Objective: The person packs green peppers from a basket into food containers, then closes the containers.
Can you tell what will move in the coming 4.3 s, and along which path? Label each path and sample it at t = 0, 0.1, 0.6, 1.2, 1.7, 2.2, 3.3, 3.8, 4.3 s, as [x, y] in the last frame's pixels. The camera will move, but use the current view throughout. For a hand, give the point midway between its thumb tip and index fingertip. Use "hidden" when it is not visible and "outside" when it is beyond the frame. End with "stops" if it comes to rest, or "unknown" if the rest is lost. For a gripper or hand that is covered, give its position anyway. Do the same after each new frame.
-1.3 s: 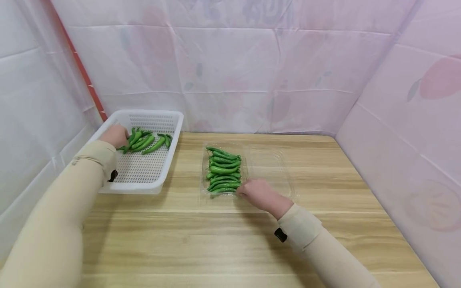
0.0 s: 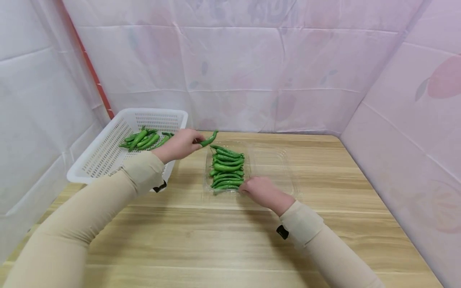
thin green pepper: [209, 141] [217, 142] [230, 163] [234, 164] [235, 163] [231, 163] stops
left hand: [210, 146] [217, 147] [230, 167] [231, 175] [228, 175] [217, 153] unknown

